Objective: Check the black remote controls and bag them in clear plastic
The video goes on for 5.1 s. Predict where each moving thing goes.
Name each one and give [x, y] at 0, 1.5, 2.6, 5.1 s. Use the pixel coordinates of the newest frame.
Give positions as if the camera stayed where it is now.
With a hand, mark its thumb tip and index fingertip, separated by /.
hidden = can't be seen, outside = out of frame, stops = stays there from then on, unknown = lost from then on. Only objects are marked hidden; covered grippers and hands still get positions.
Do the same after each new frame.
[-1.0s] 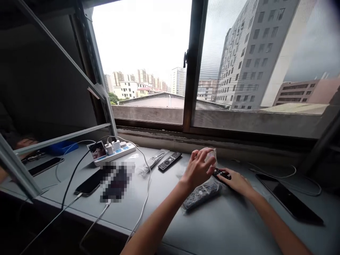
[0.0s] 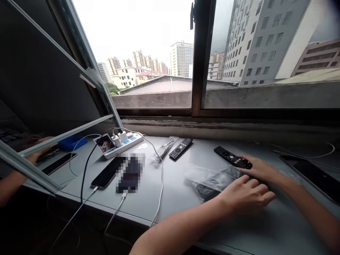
black remote control: hidden [232, 144] [260, 128] [247, 153]
clear plastic bag: [218, 178] [201, 157] [195, 158] [190, 159]
left hand: [266, 198]/[264, 195] [223, 156]/[219, 156] [218, 149]/[216, 147] [219, 163]/[217, 157]

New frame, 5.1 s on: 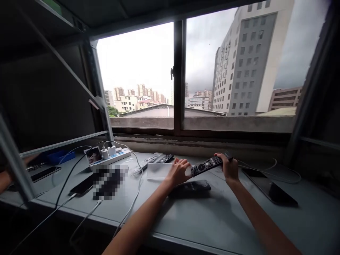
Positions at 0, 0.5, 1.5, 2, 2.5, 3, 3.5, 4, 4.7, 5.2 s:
black remote control: [209, 164] [209, 157] [216, 161] [214, 167] [212, 165] [200, 166] [197, 163] [198, 158] [194, 164] [186, 175]
clear plastic bag: [167, 171] [165, 175] [168, 173] [173, 177] [172, 178] [169, 177] [168, 173] [175, 169] [177, 171] [187, 175]
left hand: [191, 175]/[190, 169] [196, 168]/[189, 163] [192, 167]/[190, 164] [200, 181]/[194, 174] [201, 181]/[194, 173] [196, 174]/[191, 170] [198, 169]/[193, 163] [194, 166]/[189, 159] [194, 172]/[191, 163] [200, 182]/[198, 168]
right hand: [219, 155]/[215, 155] [220, 148]/[215, 149] [229, 153]/[229, 158] [222, 158]/[222, 159] [218, 155]/[219, 154] [200, 159]/[198, 159] [199, 164]/[193, 158] [217, 149]/[203, 152] [208, 156]/[202, 157] [202, 175]/[199, 166]

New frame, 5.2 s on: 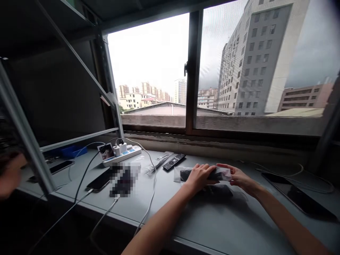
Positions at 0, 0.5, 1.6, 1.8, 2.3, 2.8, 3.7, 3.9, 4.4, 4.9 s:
black remote control: [202, 175] [201, 179] [195, 177] [193, 179] [196, 180] [194, 182] [190, 181] [199, 181] stops
clear plastic bag: [203, 175] [206, 179] [199, 177] [197, 179] [199, 180] [198, 182] [194, 181] [203, 181] stops
left hand: [218, 183]/[216, 169] [220, 187]/[211, 174] [209, 183]/[216, 173] [212, 183]/[214, 177] [220, 182]/[218, 180] [221, 186]/[213, 179] [213, 173]/[207, 171] [201, 164]/[197, 165] [185, 163]/[179, 157] [184, 164]/[180, 157]

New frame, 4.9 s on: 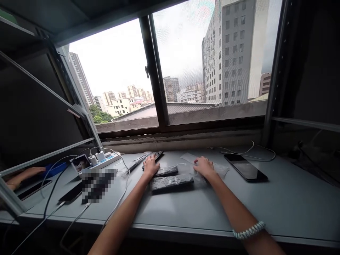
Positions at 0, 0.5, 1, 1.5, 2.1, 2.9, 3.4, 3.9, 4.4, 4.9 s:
black remote control: [154, 160] [158, 162] [160, 164] [166, 166] [168, 155] [175, 156] [177, 161] [184, 166] [180, 168] [176, 167]
plastic packet with thin dark strip: [135, 164] [135, 164] [135, 164] [135, 164] [135, 164] [135, 164] [135, 164] [135, 164] [135, 164] [149, 161]
left hand: [157, 163]/[155, 157] [159, 167]/[158, 158] [164, 168]/[160, 160] [171, 171]/[168, 164] [168, 161]/[168, 151] [173, 161]/[174, 154] [173, 166]/[173, 158] [158, 166]/[153, 159] [150, 165]/[144, 160] [149, 164]/[149, 157]
right hand: [196, 166]/[195, 163] [197, 168]/[196, 166] [200, 167]/[200, 165] [204, 169]/[205, 168] [197, 159]/[196, 158] [178, 151]/[180, 152] [183, 154]/[187, 155] [189, 159]/[193, 161] [185, 166]/[188, 162] [182, 171]/[184, 165]

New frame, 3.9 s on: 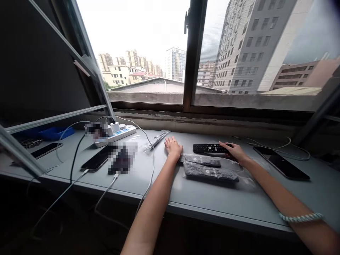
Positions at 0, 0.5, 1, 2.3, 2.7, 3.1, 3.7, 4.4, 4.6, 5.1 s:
black remote control: [212, 149] [207, 150] [204, 149] [249, 130] [264, 132] [239, 133] [213, 139] [217, 138] [213, 139] [217, 137]
clear plastic bag: [239, 160] [239, 160] [239, 160] [233, 155] [236, 146] [203, 135] [195, 150] [192, 143] [188, 142] [187, 144]
plastic packet with thin dark strip: [157, 141] [157, 141] [172, 139] [209, 155] stops
left hand: [180, 145]/[174, 138] [171, 143]/[163, 137] [171, 142]/[169, 135] [243, 164]/[244, 160] [234, 141]/[230, 139] [197, 130]/[201, 129] [196, 149]/[198, 151] [197, 145]/[200, 144] [196, 143]/[199, 144] [195, 144]/[196, 145]
right hand: [219, 143]/[219, 146] [213, 149]/[213, 146] [211, 154]/[211, 148] [241, 132]/[246, 136] [248, 134]/[254, 139] [231, 137]/[238, 141] [213, 147]/[218, 144] [217, 146]/[224, 142] [216, 146]/[220, 139] [227, 140]/[223, 133]

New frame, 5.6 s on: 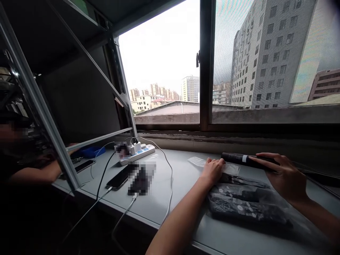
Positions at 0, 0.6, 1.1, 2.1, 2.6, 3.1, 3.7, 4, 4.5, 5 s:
black remote control: [250, 161] [251, 158] [250, 151] [257, 163] [260, 169] [259, 167] [252, 164] [251, 164] [249, 162] [246, 167]
clear plastic bag: [214, 166] [210, 165] [208, 161] [208, 163] [209, 162] [205, 164] [204, 163] [202, 163] [201, 168] [203, 167]
left hand: [219, 168]/[223, 165] [221, 167]/[222, 169] [219, 165]/[221, 167] [224, 163]/[223, 162] [229, 166]/[229, 164] [232, 175]/[231, 166] [238, 178]/[226, 169] [237, 176]/[224, 168] [228, 171]/[223, 162] [227, 172]/[223, 163]
right hand: [271, 165]/[251, 157] [258, 163]/[259, 154] [256, 156]/[258, 155] unknown

